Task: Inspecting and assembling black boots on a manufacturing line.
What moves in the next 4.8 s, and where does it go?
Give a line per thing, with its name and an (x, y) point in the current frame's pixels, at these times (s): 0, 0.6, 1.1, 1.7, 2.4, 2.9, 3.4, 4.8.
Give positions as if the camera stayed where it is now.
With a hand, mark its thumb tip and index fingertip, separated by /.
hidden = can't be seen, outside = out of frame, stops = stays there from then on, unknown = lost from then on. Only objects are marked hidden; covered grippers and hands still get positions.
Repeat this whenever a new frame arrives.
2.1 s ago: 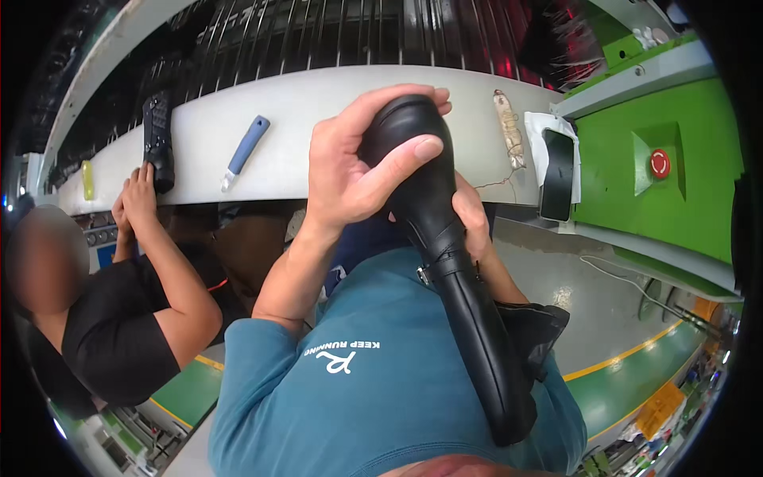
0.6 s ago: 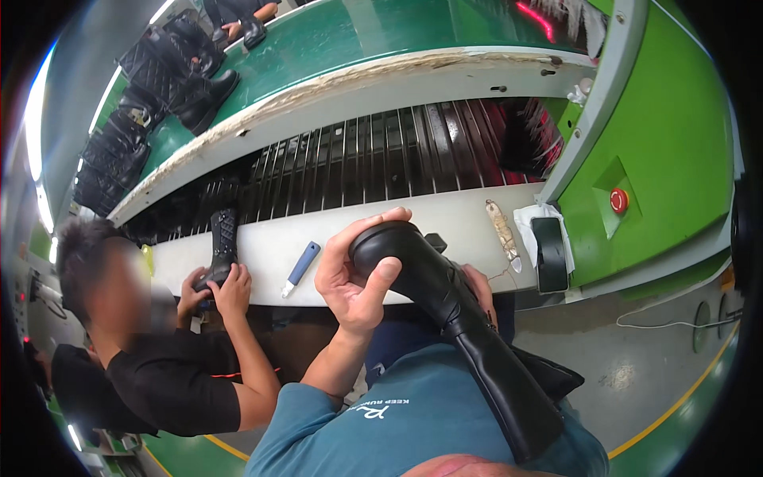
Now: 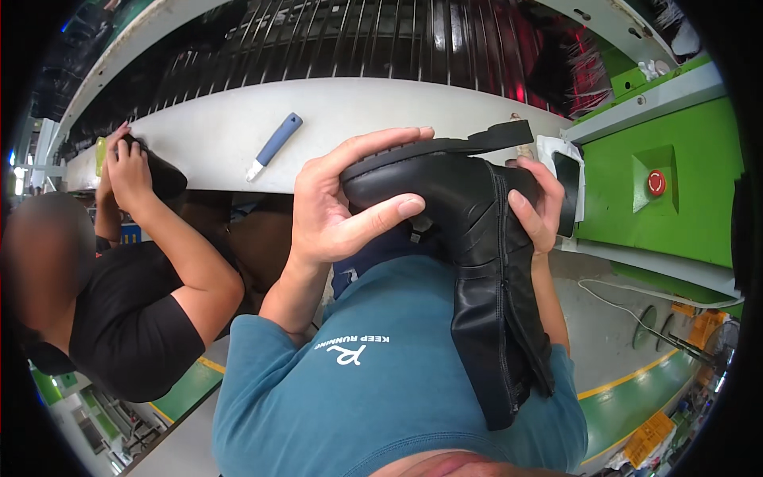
black quilted boot with sole: (491, 244) (481, 262) (482, 267) (487, 265) (498, 236) (429, 134) (423, 144) (427, 144)
left hand: (417, 207)/(410, 128) (369, 177)/(400, 161) (377, 191)/(395, 181) (408, 256)/(397, 190) (420, 235)/(404, 170) (404, 216)/(394, 173) (414, 215)/(403, 167) (422, 197)/(414, 157)
right hand: (498, 201)/(526, 159) (487, 211)/(506, 174) (482, 226)/(480, 211) (482, 228)/(479, 208) (496, 200)/(477, 171) (473, 119)/(478, 127) (429, 209)/(418, 190) (432, 194)/(429, 175)

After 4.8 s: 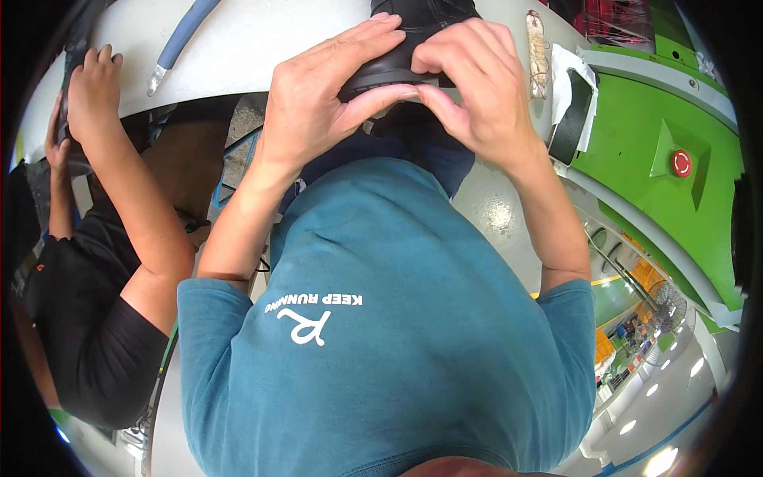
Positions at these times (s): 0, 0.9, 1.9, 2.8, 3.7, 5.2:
black quilted boot with sole: (423, 18) (425, 11) outside outside outside (383, 10)
left hand: (404, 91)/(399, 34) (390, 97)/(387, 53) outside (496, 11)/outside (304, 21)/outside (371, 78)/outside
right hand: (420, 89)/(423, 63) (460, 8)/(450, 1) (582, 13)/outside outside (449, 76)/(487, 18) (446, 80)/(468, 21)

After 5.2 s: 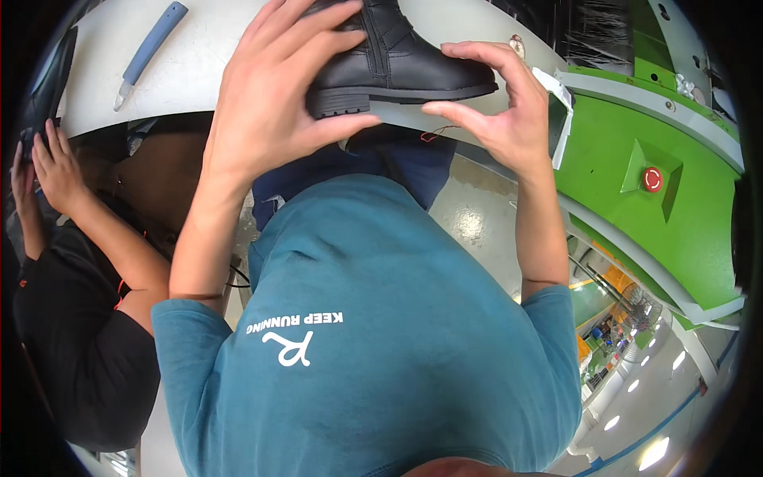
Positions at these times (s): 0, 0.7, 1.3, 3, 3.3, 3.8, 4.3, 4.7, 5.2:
black quilted boot with sole: (376, 36) (349, 5) (472, 65) (432, 62) (434, 75) (437, 59) (460, 54) (448, 43) (460, 45)
left hand: (358, 103)/(369, 26) (435, 115)/(446, 55) (442, 147)/(401, 22) (409, 120)/(373, 82) (393, 153)/(366, 117) (360, 157)/(348, 96) (350, 143)/(359, 76) (343, 117)/(353, 61) (314, 48)/(346, 58)
right hand: (430, 107)/(456, 50) (444, 115)/(459, 64) (462, 197)/(600, 50) (424, 140)/(454, 92) (457, 76)/(468, 43) (454, 67)/(471, 32) (479, 59)/(494, 29) (478, 45)/(476, 22) (475, 53)/(485, 27)

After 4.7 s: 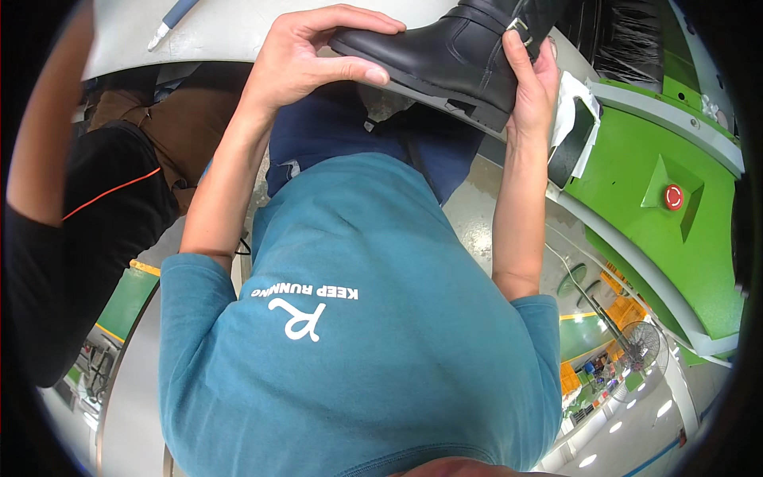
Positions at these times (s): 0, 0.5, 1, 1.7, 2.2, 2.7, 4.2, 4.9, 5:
black quilted boot with sole: (483, 30) (494, 29) (475, 33) (477, 49) (414, 96) (400, 95) (452, 30) hidden hidden
knife with tape-wrapped handle: (566, 77) (566, 77) (566, 77) (614, 86) (480, 68) (472, 64) (546, 87) stops
left hand: (372, 82)/(390, 31) (354, 7)/(383, 25) outside/(363, 12) (395, 128)/(392, 75) (415, 140)/(427, 82) (419, 134)/(420, 90) outside/(334, 15) outside unknown
right hand: (512, 37)/(513, 19) (508, 42)/(521, 22) (519, 50)/(540, 42) (654, 72)/(617, 33) (575, 25)/(535, 35) (577, 25)/(524, 32) (467, 42)/(470, 20) unknown

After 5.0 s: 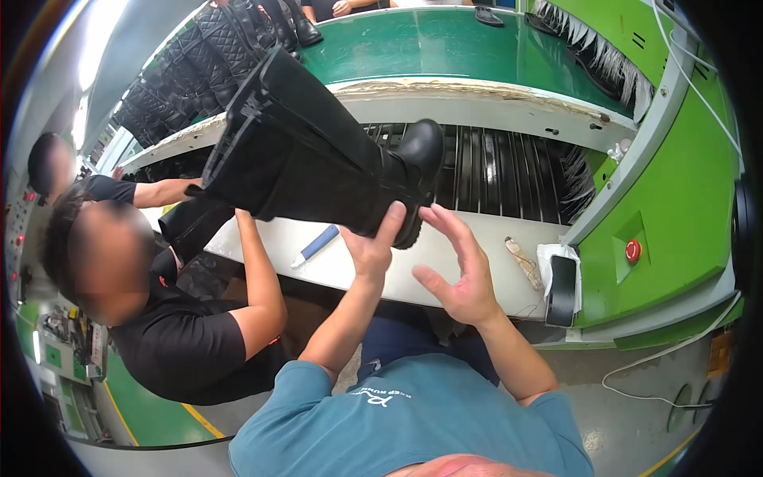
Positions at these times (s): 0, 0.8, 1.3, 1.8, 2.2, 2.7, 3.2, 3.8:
black quilted boot with sole: (346, 173) (277, 44) (280, 26) stops
black rubber sole: (489, 17) (489, 17) (489, 17) (472, 75) (450, 142) (414, 240) (430, 254) (406, 242)
black quilted boot with buckles: hidden hidden hidden hidden hidden hidden (545, 165) (513, 221)
left hand: (396, 204)/(390, 192) (304, 49)/(263, 49) (354, 18)/(336, 4) (596, 88)/(592, 79) (525, 7)/(522, 11) (416, 185)/(417, 179) (421, 206)/(423, 204) (496, 285)/(473, 170)
right hand: (411, 274)/(435, 208) (434, 282)/(436, 275) (426, 284)/(429, 280) (428, 288)/(432, 285) (459, 253)/(460, 249) (565, 212)/(555, 193) (548, 161)/(542, 145) (518, 184)/(511, 165)

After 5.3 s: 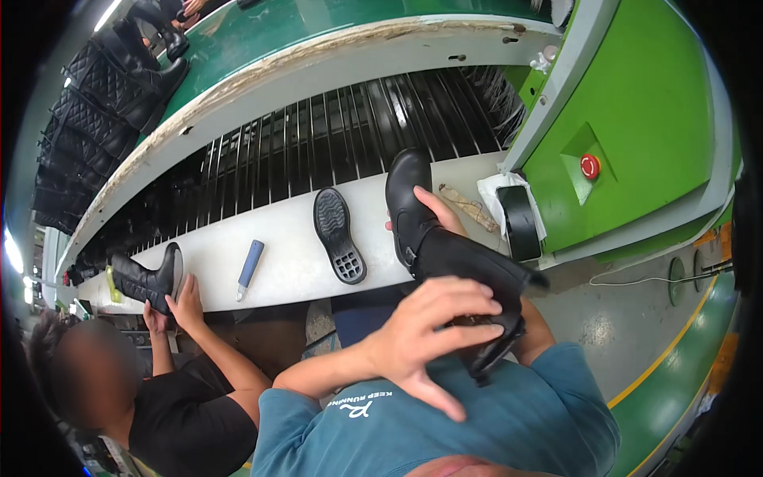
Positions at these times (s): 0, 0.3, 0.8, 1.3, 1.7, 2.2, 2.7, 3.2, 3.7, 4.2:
black rubber sole: (340, 235) (340, 235) (340, 235) (340, 235) (340, 235) (343, 237) (363, 230) (359, 198) (361, 197) hidden
black quilted boot with buckles: (439, 248) (431, 264) (426, 279) (426, 284) (425, 275) (488, 250) (452, 295) (427, 301) (428, 301) (435, 309)
left hand: (466, 403)/(487, 317) (420, 206)/(375, 154) (429, 217)/(419, 173) (413, 208)/(420, 224) (335, 157)/(392, 185) (332, 200)/(314, 187) (360, 186)/(361, 164) (387, 222)/(370, 181) (390, 222)/(372, 182) (389, 224)/(384, 189)
right hand: (417, 195)/(396, 203) (419, 209)/(404, 197) (412, 243)/(401, 207) (409, 263)/(393, 220) (423, 222)/(393, 231) (466, 202)/(417, 237) (451, 233)/(402, 246) (433, 252)/(393, 258) (429, 249)/(391, 261) (430, 262)/(397, 258)

